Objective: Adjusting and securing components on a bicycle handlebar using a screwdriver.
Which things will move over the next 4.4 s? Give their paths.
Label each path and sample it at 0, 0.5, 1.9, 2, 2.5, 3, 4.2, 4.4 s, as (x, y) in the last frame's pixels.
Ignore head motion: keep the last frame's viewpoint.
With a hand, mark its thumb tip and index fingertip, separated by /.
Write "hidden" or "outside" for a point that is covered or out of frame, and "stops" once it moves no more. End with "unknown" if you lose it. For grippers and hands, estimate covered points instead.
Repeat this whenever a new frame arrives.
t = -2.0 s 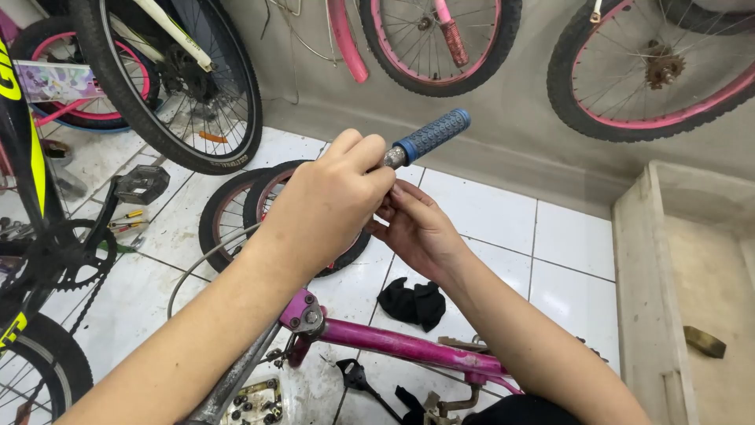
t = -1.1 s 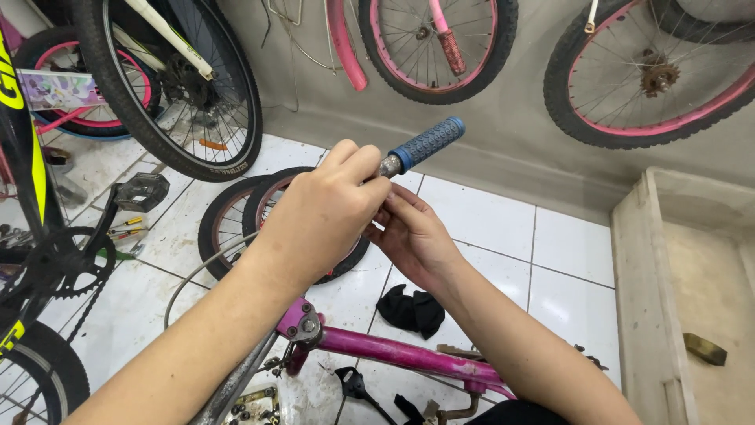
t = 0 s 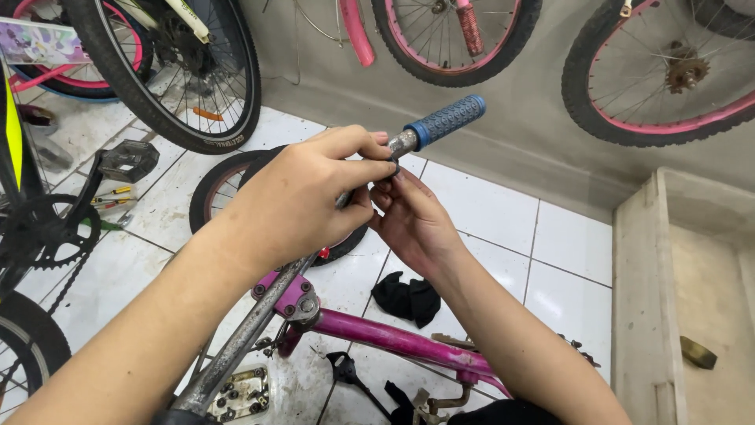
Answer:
black brake lever with clamp: (390, 169) (387, 163) hidden hidden (387, 167) (382, 153) (391, 165) (390, 167)
left hand: (361, 199)/(394, 173) (361, 201)/(392, 172) (375, 179)/(379, 178) (377, 174)/(381, 173) (386, 175)/(383, 172) (386, 152)/(384, 127) (399, 149)/(398, 141) (402, 153)/(403, 136)

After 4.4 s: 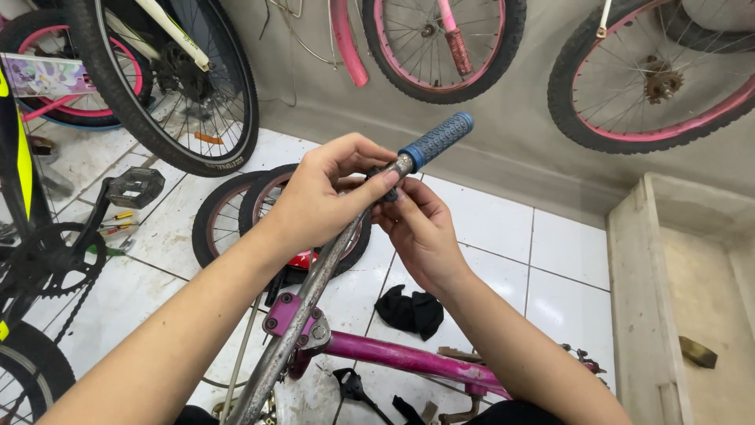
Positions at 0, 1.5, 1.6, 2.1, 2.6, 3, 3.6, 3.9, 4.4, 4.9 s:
magenta bicycle with blue-grip handlebar: (314, 331) (296, 337) (295, 333) (305, 336) (309, 343) (315, 342) (312, 335) stops
left hand: (397, 178)/(397, 162) (383, 177)/(382, 146) (381, 175)/(382, 147) (388, 176)/(386, 160) (391, 183)/(393, 168) (382, 172)/(387, 159) (378, 170)/(376, 165) (375, 171)/(368, 168) (369, 176)/(369, 168) (368, 192)/(374, 184)
right hand: (397, 191)/(386, 185) (437, 201)/(399, 193) (447, 206)/(431, 198) (387, 215)/(389, 200) (393, 209)/(397, 204) (389, 204)/(398, 195) (383, 193)/(393, 164) stops

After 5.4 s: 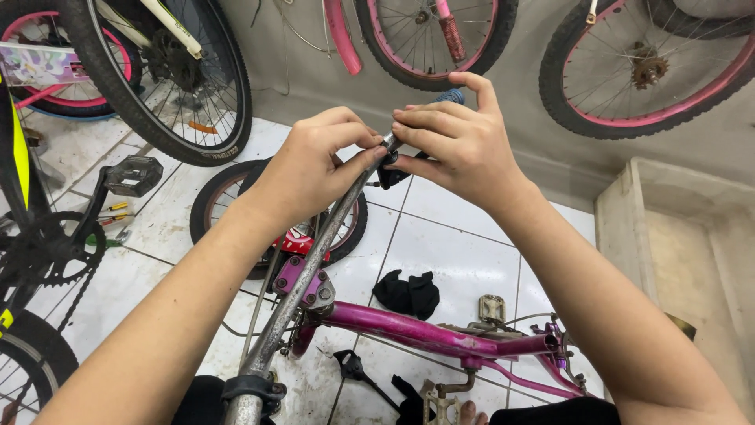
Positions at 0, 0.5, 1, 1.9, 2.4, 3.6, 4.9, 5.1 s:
black brake lever with clamp: (390, 169) (391, 169) (393, 172) (392, 171) (398, 169) (381, 155) (372, 137) (373, 138)
left hand: (379, 154)/(377, 152) (379, 156)/(380, 150) (379, 158)/(377, 154) (385, 180)/(371, 159) (384, 169)/(371, 160) (372, 159)/(388, 140) (395, 157)/(382, 162) (395, 158)/(383, 161)
right hand: (388, 162)/(397, 134) (390, 164)/(396, 131) (393, 169)/(399, 136) (397, 165)/(401, 139) (409, 165)/(405, 137) (402, 167)/(390, 169) (398, 171)/(385, 168) (398, 173)/(385, 167)

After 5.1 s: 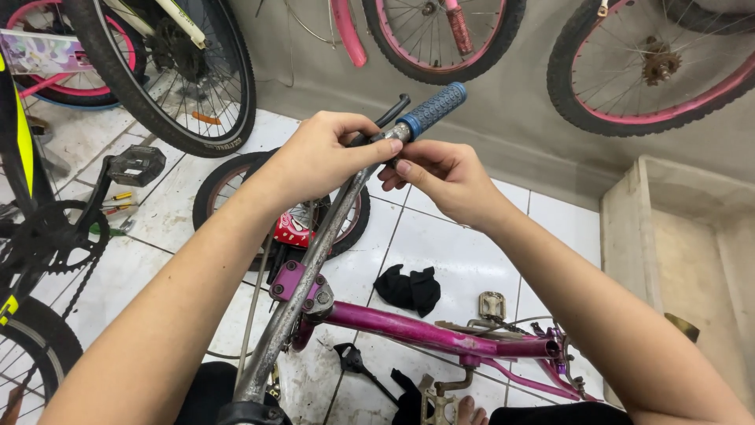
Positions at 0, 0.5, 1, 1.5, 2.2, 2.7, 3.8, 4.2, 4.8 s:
right hand: (399, 165)/(386, 159) (403, 166)/(400, 156) (395, 163)/(396, 154) (401, 165)/(399, 158) (410, 165)/(395, 152) (393, 167)/(401, 147) (399, 162)/(394, 159) (400, 165)/(394, 160) (394, 166)/(392, 150)

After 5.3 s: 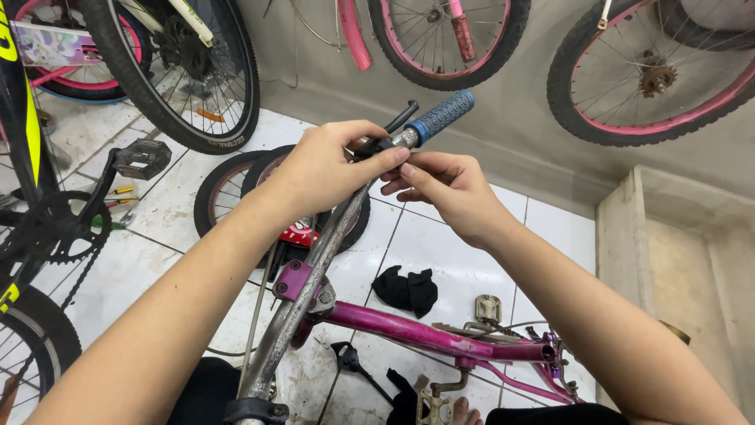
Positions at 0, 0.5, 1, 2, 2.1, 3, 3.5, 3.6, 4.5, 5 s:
black brake lever with clamp: (375, 142) (393, 159) (385, 161) hidden hidden (394, 178) (388, 177) stops
magenta bicycle with blue-grip handlebar: (320, 297) (326, 301) (333, 301) (330, 303) (331, 301) (349, 302) stops
left hand: (401, 156)/(391, 145) (386, 189)/(399, 145) (390, 176)/(385, 156) (377, 162)/(380, 171) (373, 157)/(377, 168) (398, 188)/(370, 180) (387, 195)/(379, 173) (386, 197)/(398, 172) (380, 189)/(396, 179) (385, 190)/(401, 183)
right hand: (405, 168)/(390, 163) (407, 169)/(396, 167) (397, 175)/(392, 167) (391, 176)/(394, 171) (393, 173)/(396, 169) (410, 191)/(402, 185) (408, 192)/(402, 190) stops

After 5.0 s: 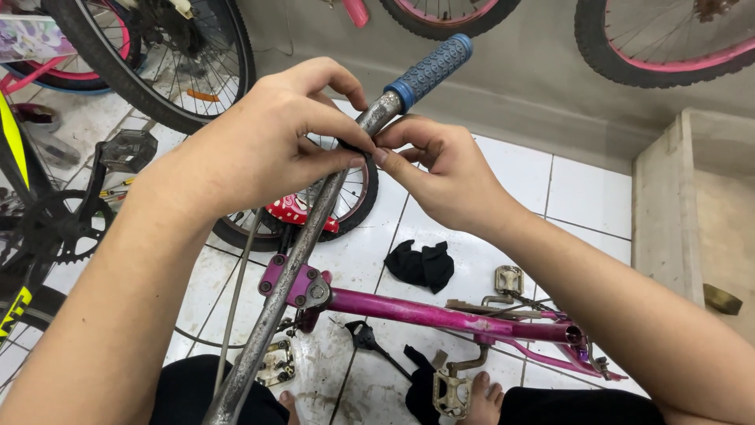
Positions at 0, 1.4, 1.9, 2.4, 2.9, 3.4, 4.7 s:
black brake lever with clamp: (352, 144) (349, 134) (347, 137) (333, 126) (340, 111) (334, 103) (324, 90)
magenta bicycle with blue-grip handlebar: (314, 292) (302, 296) (294, 296) (288, 294) stops
left hand: (348, 160)/(365, 150) (359, 158)/(363, 138) (344, 150)/(356, 82) (355, 137)/(364, 115) (351, 137)/(355, 123) (321, 125)/(308, 69) (343, 134)/(357, 80)
right hand: (381, 162)/(375, 160) (378, 153)/(374, 156) (376, 157)/(373, 159) (368, 156)/(361, 154) (360, 159)/(360, 150) (369, 150)/(357, 141) (357, 147)/(360, 144)

